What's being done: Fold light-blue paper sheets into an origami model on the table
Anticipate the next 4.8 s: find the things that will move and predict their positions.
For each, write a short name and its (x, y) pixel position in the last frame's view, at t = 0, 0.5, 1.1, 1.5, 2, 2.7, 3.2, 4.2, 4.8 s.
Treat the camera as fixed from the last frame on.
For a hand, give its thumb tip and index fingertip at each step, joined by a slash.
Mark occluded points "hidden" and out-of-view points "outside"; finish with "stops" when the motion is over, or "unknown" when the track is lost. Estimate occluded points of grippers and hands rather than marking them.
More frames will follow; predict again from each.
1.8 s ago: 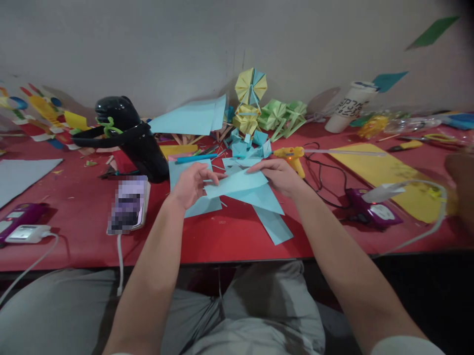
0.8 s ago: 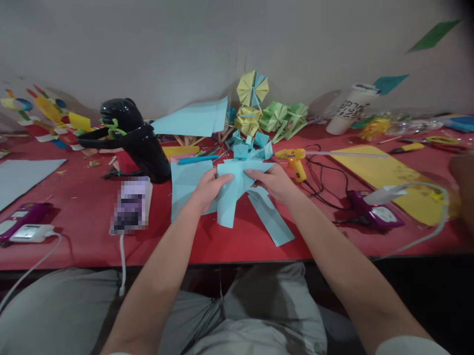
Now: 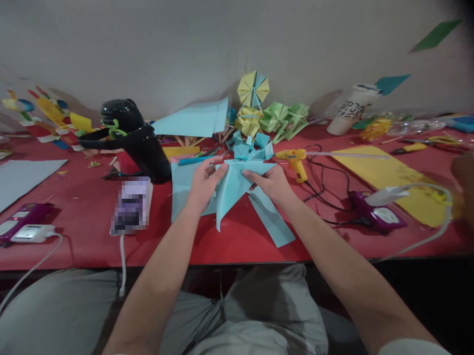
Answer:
light-blue folded origami paper sheet: (234, 184) (229, 185) (231, 188) (228, 193) (228, 193) (228, 192) (229, 190) (232, 191) (238, 189)
left hand: (226, 164)/(225, 160) (203, 152)/(221, 162) (226, 164)/(225, 173) (224, 165)/(215, 180) (225, 165)/(216, 180) (227, 165)/(222, 177) (229, 165)/(222, 176) (233, 167)/(227, 175) (220, 162)/(219, 173)
right hand: (243, 173)/(248, 179) (248, 169)/(251, 175) (241, 175)/(248, 183) (237, 177)/(236, 178) (236, 178)/(234, 177) (237, 178)/(241, 184) (239, 176)/(241, 181) (236, 176)/(243, 182) (242, 173)/(252, 181)

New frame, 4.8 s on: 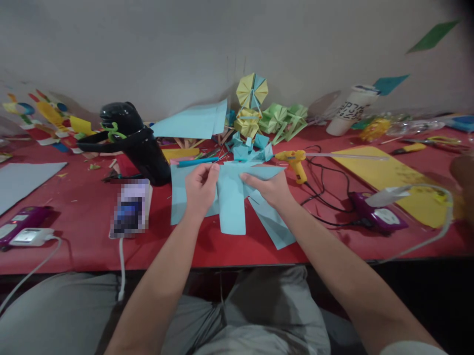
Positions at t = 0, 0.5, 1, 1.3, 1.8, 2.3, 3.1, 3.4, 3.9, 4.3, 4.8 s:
light-blue folded origami paper sheet: (237, 191) (240, 184) (244, 178) (246, 174) (254, 166) (253, 161) (246, 194) (250, 202) (252, 209) (232, 189) (233, 191)
left hand: (219, 164)/(218, 175) (229, 169)/(229, 179) (234, 172)/(231, 182) (237, 174)/(229, 188) (237, 177)/(234, 188) (229, 176)/(229, 181) (220, 180)/(224, 180) (230, 185)/(235, 186) (228, 186)/(235, 188) (202, 174)/(208, 174) (214, 173)/(219, 169)
right hand: (241, 175)/(251, 182) (248, 168)/(254, 172) (252, 164)/(259, 169) (255, 161)/(264, 167) (266, 155)/(270, 159) (267, 153)/(269, 157) (253, 180)/(250, 162) (243, 188)/(244, 191) (245, 190)/(244, 193) (264, 184)/(266, 186) (241, 177)/(241, 185)

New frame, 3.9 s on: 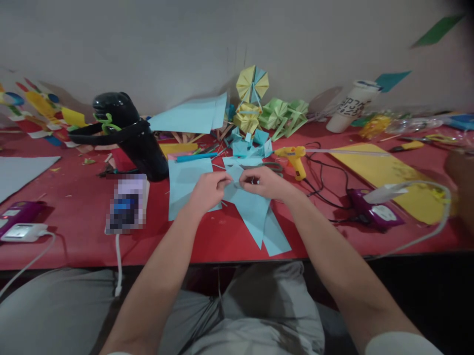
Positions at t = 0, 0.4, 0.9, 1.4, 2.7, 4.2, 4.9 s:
light-blue folded origami paper sheet: (250, 205) (231, 185) (232, 187) (237, 193) (234, 174) (234, 203) (234, 205)
left hand: (227, 182)/(234, 184) (200, 169)/(206, 169) (213, 169)/(218, 164) (228, 174)/(232, 175) (222, 175)/(222, 150) (229, 189)/(233, 183) (228, 190)/(232, 178)
right hand: (244, 186)/(243, 189) (263, 180)/(265, 182) (240, 173)/(240, 181) (239, 176)/(232, 183) (244, 166)/(242, 161) (247, 177)/(250, 182) (244, 178)/(251, 183)

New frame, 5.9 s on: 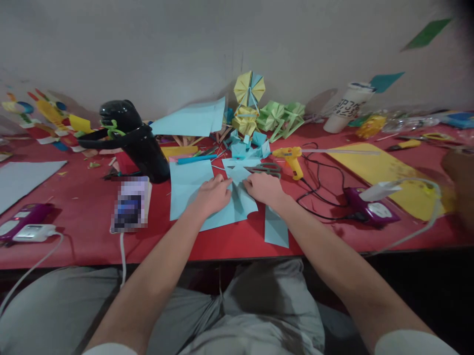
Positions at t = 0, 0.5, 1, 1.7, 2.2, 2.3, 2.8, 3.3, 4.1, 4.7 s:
light-blue folded origami paper sheet: (233, 204) (235, 203) (235, 203) (234, 194) (233, 195) (233, 194) (233, 193) (234, 193) (231, 188) (231, 186)
right hand: (244, 181)/(249, 187) (248, 182)/(253, 188) (244, 178)/(261, 188) (242, 176)/(250, 186) (243, 181)/(249, 187) (243, 181)/(250, 188) (241, 181)/(255, 189) (244, 183)/(252, 190) (242, 185)/(253, 192) (237, 191)/(255, 197)

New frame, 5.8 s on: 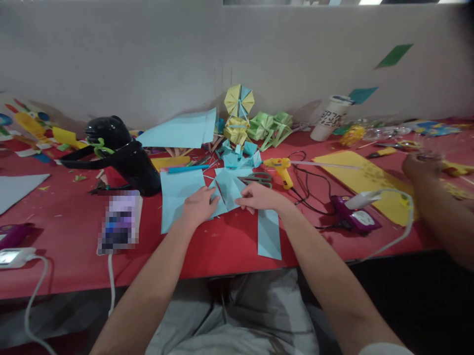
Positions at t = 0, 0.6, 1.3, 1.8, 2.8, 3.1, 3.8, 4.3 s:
light-blue folded origami paper sheet: (224, 194) (224, 195) (217, 201) (217, 200) (225, 190) (226, 190) (224, 192) (227, 209)
light-blue paper offcut strip: hidden hidden (237, 182) (239, 196) (242, 214) stops
left hand: (218, 197)/(217, 196) (219, 205)/(215, 191) (223, 208)/(216, 190) (221, 207)/(220, 200) (224, 204)/(224, 175) (226, 204)/(226, 185) (204, 187)/(212, 181) (225, 201)/(226, 193)
right hand: (234, 204)/(245, 210) (236, 205)/(248, 211) (242, 190)/(254, 198) (248, 193)/(265, 201) (232, 182)/(238, 192) (237, 178)/(246, 189) (242, 180)/(244, 177) (239, 185)/(235, 185)

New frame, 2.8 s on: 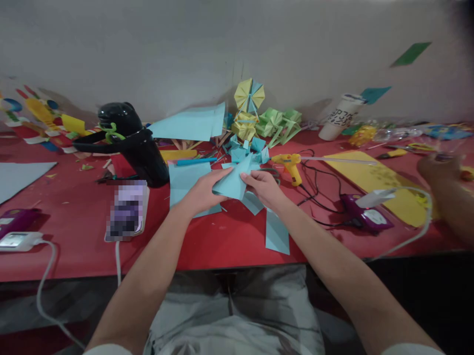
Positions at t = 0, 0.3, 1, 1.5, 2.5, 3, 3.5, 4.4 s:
light-blue folded origami paper sheet: (233, 182) (234, 183) (233, 185) (236, 202) (233, 197) (235, 199) stops
left hand: (233, 197)/(233, 168) (235, 196)/(234, 178) (214, 178)/(221, 173) (235, 193)/(234, 186) (235, 182)/(233, 180) stops
right hand: (241, 174)/(247, 185) (247, 170)/(255, 183) (251, 173)/(253, 171) (249, 178)/(244, 178) (240, 177)/(248, 188) (241, 174)/(247, 184) (240, 177)/(244, 183) (239, 178)/(241, 184)

